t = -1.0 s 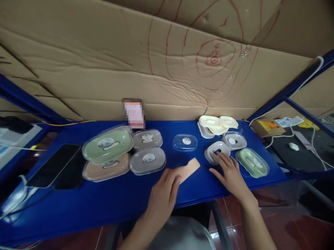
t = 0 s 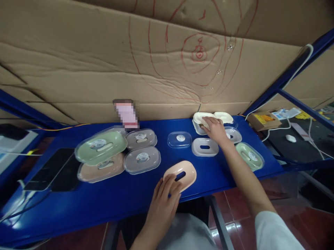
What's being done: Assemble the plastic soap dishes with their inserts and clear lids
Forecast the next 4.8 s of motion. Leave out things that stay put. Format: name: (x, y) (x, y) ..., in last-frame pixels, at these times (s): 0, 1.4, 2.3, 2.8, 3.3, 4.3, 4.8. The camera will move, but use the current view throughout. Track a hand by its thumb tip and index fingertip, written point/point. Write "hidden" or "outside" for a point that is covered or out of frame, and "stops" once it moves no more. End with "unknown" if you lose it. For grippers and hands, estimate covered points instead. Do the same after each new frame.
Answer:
peach slotted soap dish insert: (181, 176) (164, 177) (163, 179) (165, 181) (168, 181) (167, 178) (176, 126)
small clear lid with sticker: (179, 140) (179, 140) (167, 176) (168, 182) (170, 180) (168, 177) (176, 124)
small cream soap tray: (202, 118) (169, 177) (169, 180) hidden hidden hidden hidden
left hand: (176, 194)/(183, 184) (163, 194)/(173, 182) (164, 196)/(163, 178) (165, 199)/(167, 187) (169, 197)/(170, 182) (168, 197)/(166, 188) (162, 193)/(166, 185)
right hand: (202, 125)/(202, 120) (183, 192)/(169, 186) (185, 186)/(173, 176) (187, 191)/(173, 190) (182, 193)/(175, 183) (186, 193)/(177, 183) (191, 148)/(192, 135)

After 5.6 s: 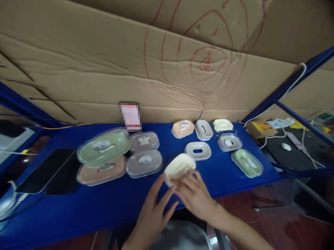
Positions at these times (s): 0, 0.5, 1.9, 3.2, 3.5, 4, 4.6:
small grey slotted insert: (198, 151) (198, 151) (198, 151) (198, 151) (198, 151) (198, 151) (203, 158)
small grey slotted insert: (204, 129) (204, 129) (174, 183) (176, 184) (174, 183) (184, 160) (173, 141)
small cream soap tray: (180, 169) (175, 186) (174, 183) hidden hidden hidden hidden
small clear lid with sticker: (230, 142) (230, 142) (230, 142) (178, 181) (176, 180) (186, 159) (174, 139)
left hand: (170, 199)/(174, 185) (158, 204)/(170, 195) (167, 197)/(170, 187) (168, 197)/(170, 181) (168, 199)/(170, 182) (166, 196)/(168, 180) (167, 196)/(171, 182)
right hand: (180, 184)/(176, 178) (205, 129)/(205, 130) (205, 136)/(203, 136) (193, 188)/(193, 180) (186, 195)/(183, 179) (191, 173)/(187, 161) (205, 172)/(200, 163)

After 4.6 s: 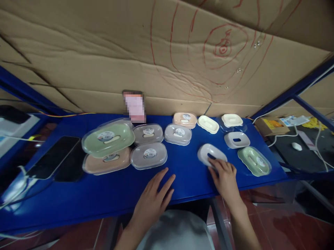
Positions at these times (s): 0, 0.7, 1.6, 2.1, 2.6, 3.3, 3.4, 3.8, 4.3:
small grey slotted insert: (211, 156) (173, 173) (192, 163) (184, 173) (182, 172) (183, 174) (182, 173) (181, 175) (181, 176)
small cream soap tray: (208, 124) (206, 141) (194, 163) (185, 172) (184, 172) (183, 171) (182, 171) hidden hidden
small cream soap tray: (232, 120) (232, 120) (232, 120) (221, 126) (200, 151) stops
small clear lid with sticker: (229, 126) (229, 126) (229, 126) (225, 125) (223, 123) (204, 154) (205, 156) (183, 173) (183, 175)
left hand: (170, 190)/(175, 176) (166, 191)/(173, 180) (183, 178)/(190, 173) (175, 187)/(182, 178) (175, 188)/(182, 179) (176, 190)/(179, 178) (176, 190)/(179, 178) (175, 190)/(172, 169) (174, 189)/(176, 170)
right hand: (209, 168)/(205, 159) (206, 153)/(204, 147) (204, 173)/(198, 163) (212, 133)/(212, 130) (216, 126)/(223, 121) (200, 167)/(204, 152) (202, 167)/(205, 152) (188, 194)/(179, 181) (183, 193)/(177, 180)

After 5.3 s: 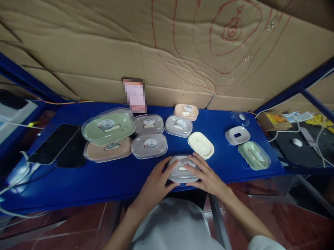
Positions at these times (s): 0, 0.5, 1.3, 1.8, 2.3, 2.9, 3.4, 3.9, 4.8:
small grey slotted insert: (183, 169) (183, 169) (192, 122) (189, 108) stops
small cream soap tray: (201, 145) (201, 145) (201, 145) (200, 140) (184, 167) (180, 160) (181, 159) (182, 168) (181, 168)
small clear lid with sticker: (185, 166) (185, 167) (194, 119) (191, 105) stops
small clear lid with sticker: (240, 118) (240, 118) (240, 118) (240, 118) (238, 118) (209, 121) (209, 121) (209, 121) (207, 137)
small grey slotted insert: (237, 135) (237, 135) (237, 135) (237, 135) (237, 135) (205, 147) (201, 150) (196, 153) (182, 169)
left hand: (175, 182)/(178, 161) (176, 182)/(178, 163) (172, 178)/(172, 160) (174, 179)/(180, 165) (179, 181)/(186, 170) (174, 176)/(181, 168) (175, 176)/(181, 169) (175, 180)/(180, 167) (174, 181)/(177, 162)
right hand: (188, 185)/(183, 168) (189, 182)/(183, 171) (195, 135)/(195, 120) (201, 157)/(195, 145) (232, 113)/(236, 115) (212, 170)/(208, 155) (195, 170)/(197, 153) (202, 168)/(197, 160) (211, 146)/(212, 137)

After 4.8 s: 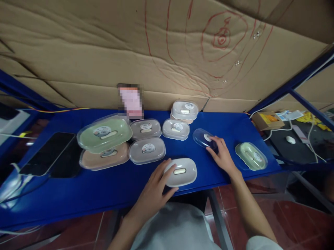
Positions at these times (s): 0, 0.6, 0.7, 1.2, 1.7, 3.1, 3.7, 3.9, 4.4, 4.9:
small grey slotted insert: (176, 129) (176, 129) (176, 129) (176, 129) (176, 129) (176, 129) (173, 141) (173, 140) (173, 137) (175, 140)
small clear lid with sticker: (204, 139) (182, 170) (182, 170) (213, 123) (211, 116) stops
small grey slotted insert: (181, 172) (181, 173) (181, 172) (212, 126) (210, 118) stops
small green slotted insert: (251, 156) (251, 156) (251, 156) (251, 156) (223, 159) (199, 132) stops
small clear lid with sticker: (254, 156) (254, 156) (254, 156) (254, 156) (225, 158) (215, 140) stops
large grey slotted insert: (147, 151) (147, 151) (147, 151) (147, 151) (147, 151) (166, 169) (172, 175) (171, 168) (170, 160) (170, 160)
large clear lid with sticker: (148, 148) (148, 148) (148, 148) (148, 148) (148, 148) (159, 157) (147, 145) stops
large cream soap tray: hidden hidden hidden hidden hidden (167, 168) (175, 173) (180, 183) (170, 183) (161, 184)
left hand: (173, 185)/(176, 166) (175, 186)/(177, 167) (175, 186)/(177, 166) (173, 182)/(178, 169) (176, 185)/(180, 170) (158, 167)/(159, 160) (176, 187)/(179, 178) (174, 180)/(179, 173) (175, 194)/(176, 187) (165, 197)/(166, 192)
right hand: (208, 148)/(209, 138) (191, 185)/(182, 180) (193, 185)/(184, 180) (220, 136)/(218, 125) (221, 170)/(227, 155) (194, 160)/(186, 155) (183, 135)/(179, 129) (174, 150)/(172, 141) (171, 146)/(170, 140) (178, 145)/(171, 139)

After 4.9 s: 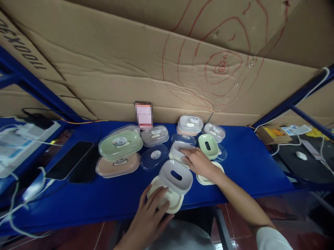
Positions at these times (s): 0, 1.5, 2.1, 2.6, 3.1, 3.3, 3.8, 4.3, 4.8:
peach slotted soap dish insert: (188, 133) (185, 125) (184, 126) (184, 128) (183, 129) (181, 128) (183, 132) stops
small clear lid with sticker: hidden (187, 125) (189, 125) (205, 129) stops
small grey slotted insert: (190, 124) (190, 124) (190, 124) (190, 124) (173, 141) (164, 137) (158, 136) (188, 124) (188, 124)
large cream soap tray: (166, 195) (165, 168) (160, 169) (158, 172) (156, 172) (156, 170) (160, 172) (141, 184) (141, 184)
large clear lid with sticker: (155, 133) (155, 133) (155, 133) (155, 133) (155, 133) (155, 133) (155, 133) (151, 134) (159, 126)
large green lidded soap dish: (121, 144) (121, 144) (121, 144) (121, 144) (121, 144) (121, 144) (121, 144) (121, 144) (130, 145)
left hand: (170, 209)/(171, 204) (167, 189)/(169, 180) (168, 190)/(169, 182) (168, 190)/(169, 183) (169, 191)/(169, 184) (169, 193)/(171, 184) (183, 188)/(183, 174) (139, 175)/(134, 162) (140, 175)/(135, 161)
right hand: (183, 157)/(177, 150) (191, 128)/(188, 125) (191, 129)/(187, 123) (189, 136)/(180, 132) (187, 137)/(182, 132) (187, 131)/(181, 129) (163, 145)/(154, 129) (160, 141)/(151, 129) (158, 142)/(154, 140)

